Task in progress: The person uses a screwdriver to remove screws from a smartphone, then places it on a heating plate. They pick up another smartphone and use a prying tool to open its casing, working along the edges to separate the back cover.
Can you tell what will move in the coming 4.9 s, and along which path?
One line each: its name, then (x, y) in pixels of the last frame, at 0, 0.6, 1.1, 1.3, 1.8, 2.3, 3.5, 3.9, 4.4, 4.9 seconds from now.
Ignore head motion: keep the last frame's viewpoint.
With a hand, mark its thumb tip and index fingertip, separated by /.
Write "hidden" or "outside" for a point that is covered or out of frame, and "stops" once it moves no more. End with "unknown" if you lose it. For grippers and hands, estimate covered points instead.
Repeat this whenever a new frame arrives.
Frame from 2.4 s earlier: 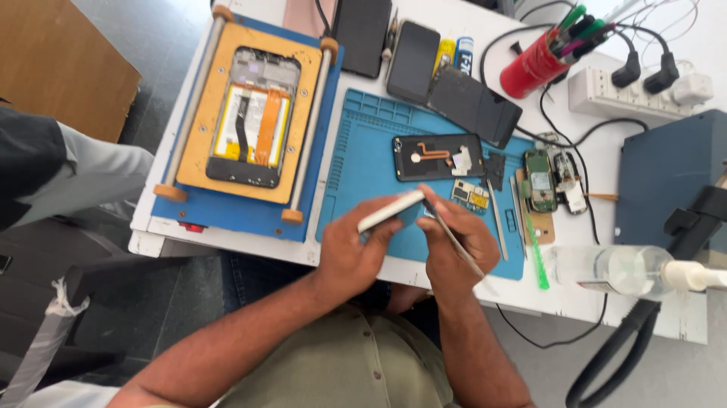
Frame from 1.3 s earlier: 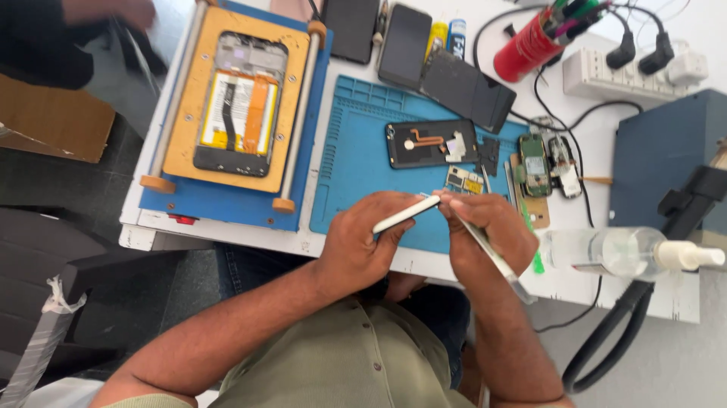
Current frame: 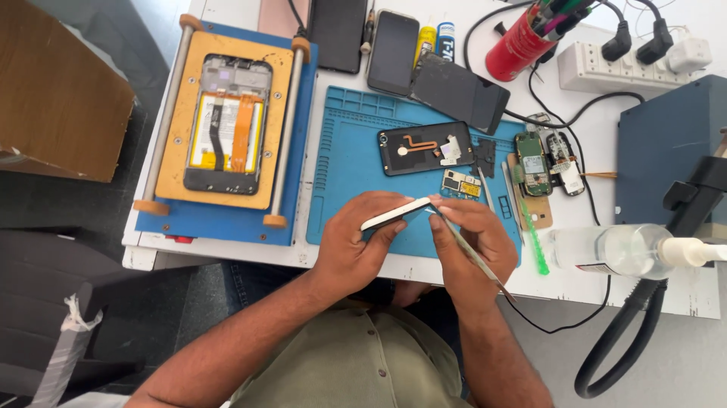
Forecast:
white smartphone: (395, 215) (400, 246) (394, 245) (390, 238) (383, 246) (382, 245) (398, 190) (399, 201) (394, 190) (413, 188)
flat metal prying tool: (471, 253) (484, 314) (486, 303) (479, 289) (506, 306) (504, 265) (468, 228) (472, 234) (475, 258) (448, 270)
left hand: (401, 224)/(408, 203) (394, 252)/(415, 241) (381, 248)/(408, 233) (378, 240)/(403, 225) (392, 257)/(402, 243) (392, 257)/(401, 244) (390, 188)/(409, 160) (385, 200)/(405, 161) (367, 169)/(394, 164) (428, 226)/(381, 149)
right hand: (435, 220)/(446, 212) (437, 256)/(451, 257) (432, 244)/(441, 243) (427, 237)/(436, 237) (439, 264)/(443, 252) (456, 254)/(462, 242) (426, 221)/(423, 213) (434, 230)/(427, 221) (464, 235)/(434, 228) (421, 256)/(433, 226)

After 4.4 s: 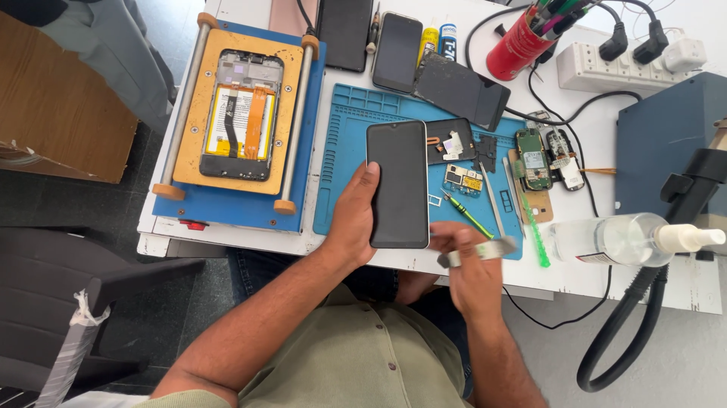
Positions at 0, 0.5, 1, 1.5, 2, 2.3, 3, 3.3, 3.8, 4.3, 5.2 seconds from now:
white smartphone: (398, 185) (416, 182) (408, 203) (411, 194) (398, 183) (396, 179) (392, 180) (389, 178) (380, 175) (374, 194) (371, 192)
flat metal prying tool: (477, 252) (451, 263) (446, 267) (443, 257) (432, 244) (440, 234) (481, 236) (462, 253) (433, 273) (436, 282) (411, 270)
left hand: (372, 164)/(398, 159) (431, 217)/(386, 146) (422, 256)/(395, 155) (424, 246)/(393, 149) (412, 220)/(393, 149) (398, 198)/(399, 156) (385, 184)/(400, 156) (379, 182)/(399, 156) (363, 183)/(389, 154) (351, 198)/(384, 175) (342, 192)/(378, 181)
right hand: (466, 228)/(437, 223) (424, 249)/(436, 219) (418, 279)/(421, 215) (427, 267)/(422, 205) (416, 252)/(414, 193) (417, 244)/(412, 195) (465, 219)/(441, 197) (461, 258)/(439, 229) (410, 247)/(421, 241) (412, 251)/(423, 249) (397, 249)/(402, 242)

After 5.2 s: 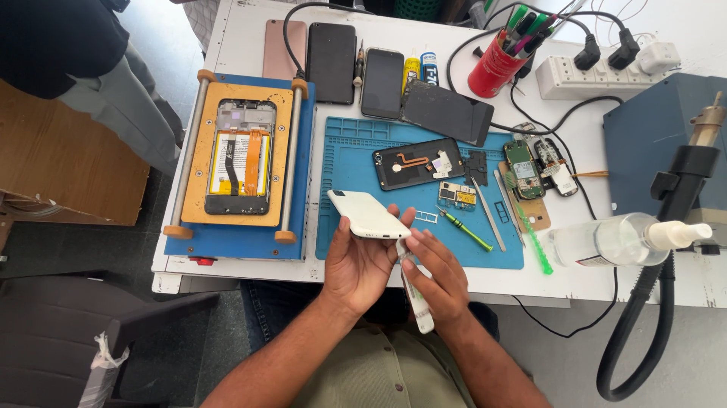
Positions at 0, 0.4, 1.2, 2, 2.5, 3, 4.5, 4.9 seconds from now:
white smartphone: (369, 215) (369, 213) (375, 211) (375, 218) (374, 223) (368, 229) (391, 215) (393, 232)
flat metal prying tool: (415, 288) (418, 280) (429, 272) (446, 283) (467, 302) (479, 297) (473, 296) (454, 291)
left hand: (341, 218)/(375, 203) (344, 216)/(377, 202) (356, 214)/(385, 203) (359, 226)/(387, 205) (381, 230)/(388, 203) (380, 254)/(386, 226) (406, 239)/(399, 208) (390, 245)/(405, 229)
right hand: (399, 268)/(403, 261) (401, 252)/(409, 251) (412, 239)/(422, 239) (418, 251)/(427, 248) (427, 272)/(443, 273) (441, 292)/(449, 285) (432, 276)/(436, 271) (416, 293)/(420, 284)

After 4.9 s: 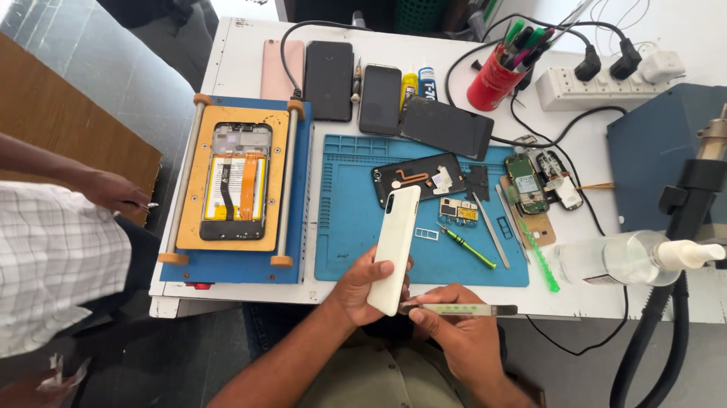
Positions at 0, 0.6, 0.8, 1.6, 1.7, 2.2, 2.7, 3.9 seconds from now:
white smartphone: (394, 249) (399, 236) (394, 230) (397, 251) (397, 251) (397, 236) (391, 250) (386, 211)
flat metal prying tool: (458, 309) (490, 315) (482, 318) (440, 323) (440, 323) (452, 310) (423, 296) (472, 235)
left hand: (391, 263)/(406, 245) (392, 260)/(408, 229) (360, 226)/(407, 215) (415, 313)/(383, 211) (413, 313)/(384, 214) (409, 287)/(385, 205) (379, 253)/(371, 220) (403, 236)/(381, 200)
right hand: (418, 311)/(423, 302) (446, 294)/(436, 269) (448, 290)/(444, 261) (412, 321)/(409, 264) (415, 320)/(408, 263) (414, 302)/(412, 247) (398, 305)/(387, 240) (437, 219)/(435, 180)

